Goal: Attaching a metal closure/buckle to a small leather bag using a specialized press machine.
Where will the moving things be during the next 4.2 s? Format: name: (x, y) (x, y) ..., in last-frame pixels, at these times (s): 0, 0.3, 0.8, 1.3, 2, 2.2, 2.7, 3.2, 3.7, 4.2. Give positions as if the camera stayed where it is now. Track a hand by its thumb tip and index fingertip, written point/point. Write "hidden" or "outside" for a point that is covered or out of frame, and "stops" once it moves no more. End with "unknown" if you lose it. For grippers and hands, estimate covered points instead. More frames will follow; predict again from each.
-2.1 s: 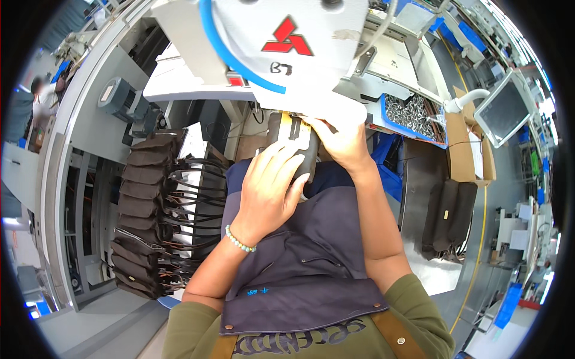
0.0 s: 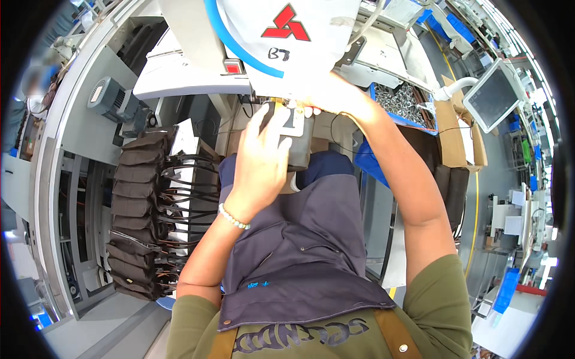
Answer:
dark brown zippered bag: (299, 145) (300, 139) (298, 136) (270, 116) (270, 114) (269, 115) (269, 116) (282, 128) (283, 127) (293, 141)
left hand: (281, 141)/(282, 116) (300, 147)/(295, 120) (302, 148)/(297, 125) (302, 150)/(296, 119) (304, 149)/(297, 119) (304, 150)/(297, 120) (304, 153)/(300, 124) (288, 168)/(282, 146) (266, 155)/(264, 140) (273, 124)/(275, 106)
right hand: (292, 95)/(293, 103) (298, 100)/(295, 100) (300, 100)/(286, 89) (300, 108)/(290, 97) (300, 106)/(290, 95) (299, 108)/(292, 97) (301, 108)/(293, 97) (302, 97)/(293, 85) (311, 90)/(303, 79) (356, 54)/(348, 24)

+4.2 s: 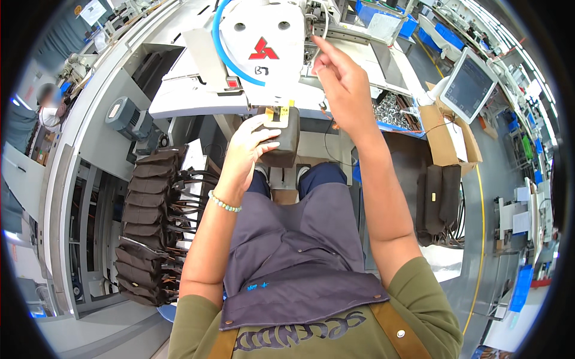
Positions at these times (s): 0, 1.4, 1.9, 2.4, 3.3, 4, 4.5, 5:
dark brown zippered bag: (284, 144) (279, 145) (278, 144) (269, 144) (276, 137) (280, 138) (271, 154) (268, 186)
left hand: (266, 129)/(269, 117) (273, 152)/(280, 137) (277, 155)/(284, 141) (297, 168)/(299, 150) (316, 164)/(304, 153) (251, 115)/(248, 113) (252, 113)/(256, 110) (248, 149)/(237, 160)
right hand: (320, 66)/(313, 44) (295, 114)/(278, 104) (292, 113)/(277, 108) (293, 114)/(283, 112) (292, 100)/(284, 103) (302, 103)/(299, 98) (286, 119)/(287, 123) (289, 161)/(290, 165)

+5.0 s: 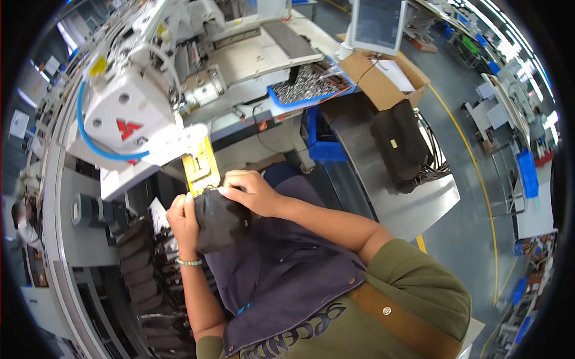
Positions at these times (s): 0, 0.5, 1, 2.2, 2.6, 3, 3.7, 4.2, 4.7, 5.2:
dark brown zippered bag: (221, 221) (240, 226) (235, 227) (220, 232) (244, 241) (250, 238) (256, 242) (257, 244) (258, 248) (290, 234)
thread snips with orange cord: (232, 117) (236, 115) (238, 126) (211, 191) (227, 118) (229, 119) stops
left hand: (188, 196)/(186, 211) (215, 228)/(216, 230) (213, 224)/(204, 211) (203, 210)/(205, 208) (223, 236)/(225, 226) (229, 238)/(230, 227) (243, 246)/(231, 224) (243, 249)/(231, 225) (244, 250)/(229, 227) (265, 247)/(249, 235)
right hand: (224, 192)/(229, 193) (243, 119)/(241, 115) (249, 132)/(245, 128) (210, 189)/(204, 185) (232, 118)/(228, 110) (232, 158)/(229, 152) (253, 233)/(239, 222) (254, 235)/(241, 225) (250, 242)/(236, 228) (318, 224)/(319, 208)

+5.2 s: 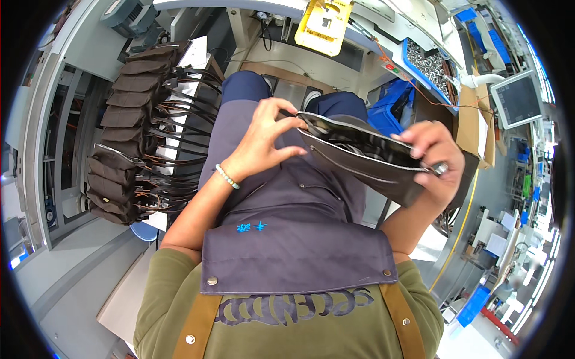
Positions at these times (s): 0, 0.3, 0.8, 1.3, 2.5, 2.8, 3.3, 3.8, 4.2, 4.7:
dark brown zippered bag: (364, 163) (364, 169) (124, 125) (109, 158) (104, 143) (110, 146) stops
dark brown zippered bag: (467, 175) (467, 175) (467, 175) (467, 175) (467, 175) (467, 175) (467, 175) (458, 179) (449, 141) (228, 152)
left hand: (303, 153)/(302, 129) (304, 169)/(296, 145) (130, 138)/(125, 126) (135, 139)/(134, 138) (133, 128)/(125, 124) (107, 134)/(98, 131) (115, 148)/(104, 143) (113, 119)/(110, 116) (215, 96)/(225, 90) (187, 106)/(184, 117)
right hand: (410, 178)/(420, 167) (426, 158)/(424, 146) (357, 104)/(347, 99) (347, 120)/(339, 118) (330, 125)/(324, 124) (328, 126)/(321, 125) (344, 133)/(337, 129) (466, 192)/(470, 198) (439, 175)/(440, 177) (289, 180)/(292, 154)

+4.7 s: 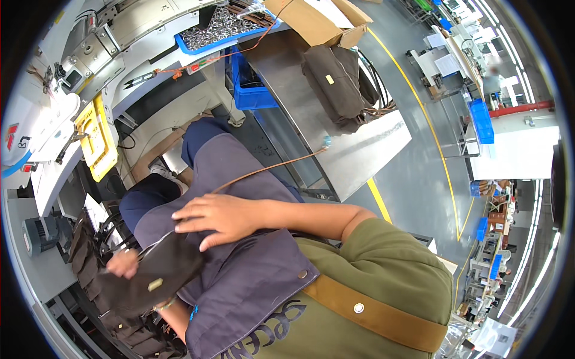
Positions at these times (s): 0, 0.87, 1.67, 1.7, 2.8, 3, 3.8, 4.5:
dark brown zippered bag: (153, 276) (179, 263) (216, 246) (215, 245) (187, 269) (187, 268) (213, 230) (215, 236)
left hand: (114, 270)/(121, 276) (130, 248)/(142, 246) (207, 229)/(224, 228) (207, 230)/(223, 228) (197, 244)/(179, 242) (195, 244)/(178, 242) (204, 229)/(220, 216) (207, 213)/(226, 202)
right hand: (206, 245)/(188, 228) (163, 247)/(151, 241) (155, 266)/(160, 251) (155, 266)/(160, 251) (196, 282)/(214, 267) (185, 271)/(201, 263) (161, 239)/(172, 231) (152, 254)/(165, 242)

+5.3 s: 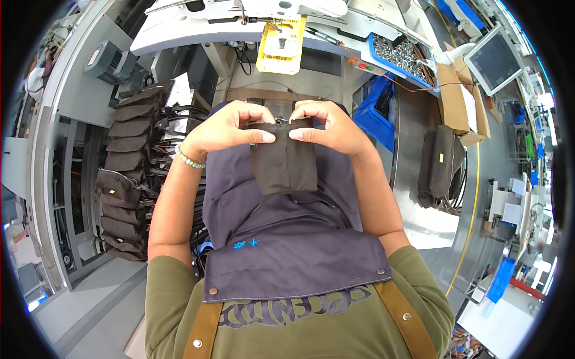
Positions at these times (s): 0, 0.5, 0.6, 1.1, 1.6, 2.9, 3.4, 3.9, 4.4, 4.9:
dark brown zippered bag: (284, 158) (282, 165) (282, 165) (249, 159) (269, 179) (263, 187) (265, 187) (274, 189) (264, 186) (263, 187)
short black leather strip: hidden hidden hidden hidden hidden hidden (386, 103) (298, 110) (298, 106) (280, 128)
small metal ring: hidden hidden hidden hidden hidden hidden (392, 85) (287, 124) (252, 117) (253, 119)
left hand: (270, 142)/(271, 137) (282, 141)/(280, 144) (281, 141)/(279, 144) (225, 107)/(224, 137) (277, 135)/(265, 145) (272, 133)/(262, 155) (273, 124)/(281, 133) (280, 126)/(284, 124) (249, 120)/(253, 122) (255, 123)/(254, 118)
right hand: (293, 136)/(294, 131) (288, 149)/(291, 141) (289, 150)/(291, 142) (373, 68)/(371, 66) (391, 47)/(394, 48) (404, 60)/(404, 57) (391, 88)/(388, 89) (289, 126)/(286, 130) (309, 126)/(290, 126) (302, 132)/(289, 142)

